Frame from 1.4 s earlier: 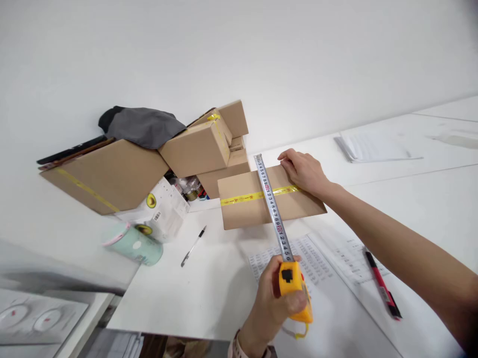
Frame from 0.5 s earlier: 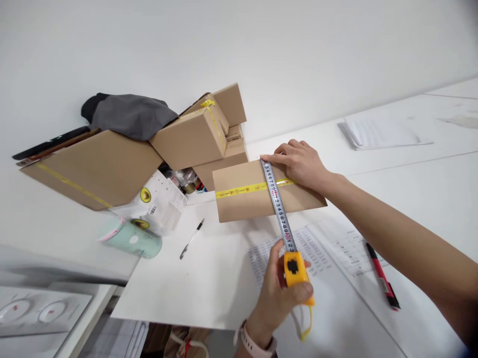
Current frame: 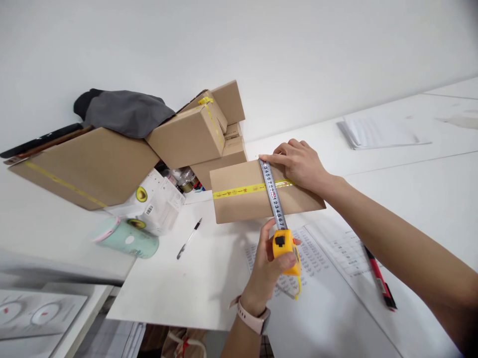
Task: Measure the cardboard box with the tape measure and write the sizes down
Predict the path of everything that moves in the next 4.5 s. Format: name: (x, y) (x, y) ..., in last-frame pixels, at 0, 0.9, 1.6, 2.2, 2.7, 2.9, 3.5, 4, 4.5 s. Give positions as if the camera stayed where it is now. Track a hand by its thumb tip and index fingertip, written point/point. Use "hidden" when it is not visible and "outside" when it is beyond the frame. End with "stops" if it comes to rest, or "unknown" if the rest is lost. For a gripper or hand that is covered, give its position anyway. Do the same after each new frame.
cardboard box with yellow tape stripe: (264, 190) (265, 207) stops
yellow tape measure: (285, 252) outside (277, 288) (267, 268) stops
red and black pen: (379, 277) (379, 277) (379, 277) (328, 250) (322, 247) (372, 257) (344, 279) (344, 280) (341, 277)
left hand: (297, 255)/(278, 221) outside (284, 300)/(276, 267) (328, 326)/(323, 292) (361, 356)/(333, 303) (360, 352)/(333, 303) (354, 344)/(330, 302) stops

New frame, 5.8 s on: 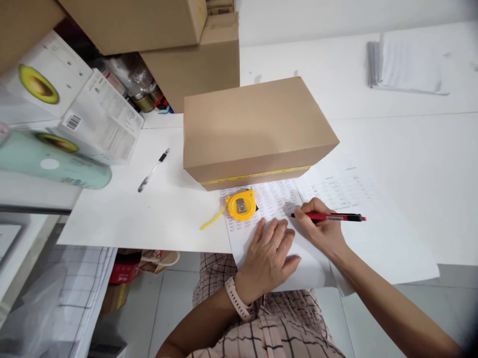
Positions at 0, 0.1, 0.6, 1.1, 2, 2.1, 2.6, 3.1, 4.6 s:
yellow tape measure: (241, 205) (241, 205) (241, 205) (241, 205) (251, 211) (260, 227) (260, 245) (102, 137) (131, 136)
red and black pen: (328, 217) (327, 216) (329, 216) (342, 216) (293, 202) stops
left hand: (301, 257)/(293, 232) (301, 257)/(293, 232) (301, 257)/(293, 232) (300, 256)/(293, 231) (259, 220)/(250, 194) (269, 236)/(258, 203) (266, 258)/(258, 218) (92, 116)/(100, 115) (119, 115)/(133, 120)
right hand: (295, 209)/(306, 219) (295, 209)/(305, 219) (296, 208)/(307, 219) (314, 199)/(317, 200) (329, 203)/(318, 184) (322, 204)/(307, 197) (288, 235)/(293, 235) (349, 82)/(346, 106) (291, 105)/(298, 127)

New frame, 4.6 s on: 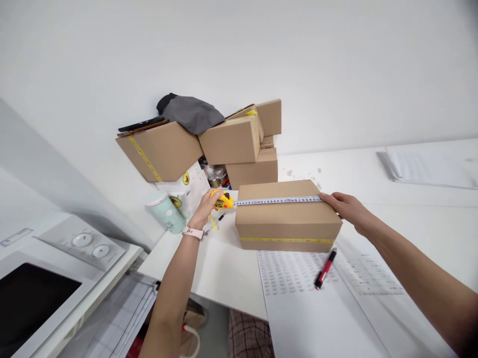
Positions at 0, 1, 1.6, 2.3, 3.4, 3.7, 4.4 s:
cardboard box with yellow tape stripe: (287, 216) (287, 216) (287, 216) (294, 215) (286, 195) stops
yellow tape measure: (223, 201) (321, 287) (312, 298) (238, 236) (320, 296) (325, 298) (327, 296)
left hand: (224, 191)/(224, 193) (318, 272)/(327, 266) (309, 283)/(317, 274) (243, 231)/(240, 218) (340, 305)/(322, 281) (345, 306)/(323, 282) (346, 311)/(324, 282)
right hand: (317, 193)/(327, 206) (279, 176)/(282, 183) (280, 175)/(285, 184) (331, 199)/(323, 191) (304, 157)/(305, 171) (294, 160)/(302, 170) (298, 159)/(304, 170)

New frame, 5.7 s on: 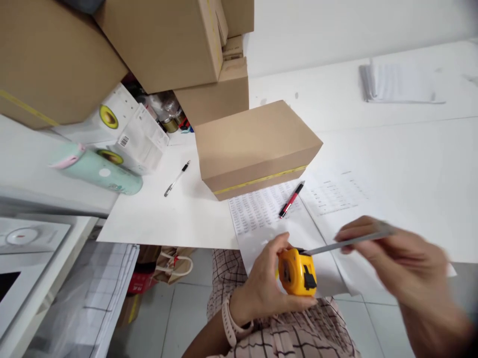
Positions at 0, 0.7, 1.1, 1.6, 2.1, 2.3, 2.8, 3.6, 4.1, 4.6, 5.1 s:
yellow tape measure: (298, 272) (256, 214) stops
red and black pen: (291, 200) (289, 201) (363, 198) (338, 213) (333, 216) (333, 216) (334, 214) stops
left hand: (318, 312)/(286, 234) (261, 221)/(263, 203) (262, 219)/(264, 201) unknown
right hand: (349, 238)/(346, 244) (303, 192)/(296, 198) (319, 200)/(321, 205) (298, 210)/(308, 218) (297, 212)/(306, 219) (298, 212)/(307, 220) (298, 211)/(307, 218) stops

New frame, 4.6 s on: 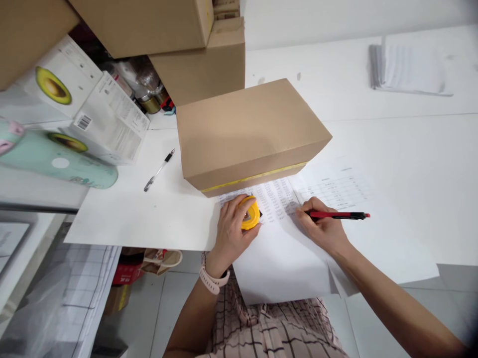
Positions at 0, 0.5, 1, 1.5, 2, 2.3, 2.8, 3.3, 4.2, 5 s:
yellow tape measure: (250, 213) (250, 213) (250, 213) (272, 245) (219, 231) (108, 170) (116, 158) (149, 151) (188, 258) (293, 225)
red and black pen: (333, 215) (335, 213) (346, 211) (336, 216) stops
left hand: (257, 220)/(257, 201) (257, 220)/(257, 200) (255, 220)/(256, 201) (285, 270)/(262, 208) (224, 242)/(201, 179) (98, 161)/(97, 128) (103, 143)/(116, 127) (135, 135)/(148, 125) (189, 257)/(209, 206) (327, 251)/(313, 221)
right hand: (296, 211)/(306, 219) (296, 209)/(307, 218) (338, 204)/(325, 192) (310, 225)/(287, 226) (349, 169)/(330, 186) (349, 71)/(347, 94) (297, 102)/(293, 120) (296, 104)/(288, 121) unknown

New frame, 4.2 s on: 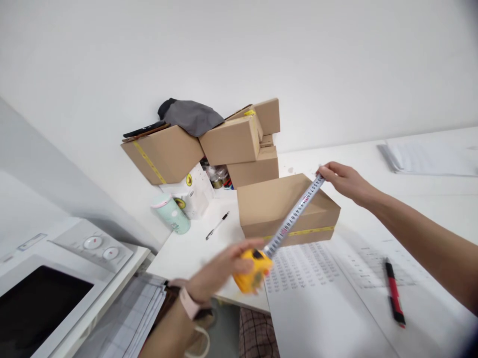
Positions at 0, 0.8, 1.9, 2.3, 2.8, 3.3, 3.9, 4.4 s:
cardboard box with yellow tape stripe: (287, 211) (287, 211) (292, 209) (300, 202) (298, 201) (298, 202) stops
yellow tape measure: (252, 271) (335, 278) (251, 247) (249, 222) (343, 318) (348, 323) (343, 292) (340, 276)
left hand: (258, 261)/(264, 243) (332, 256)/(339, 259) (253, 243)/(249, 230) (255, 219)/(249, 210) (362, 352)/(341, 290) outside/(343, 299) (360, 304)/(320, 249) (354, 278)/(320, 241)

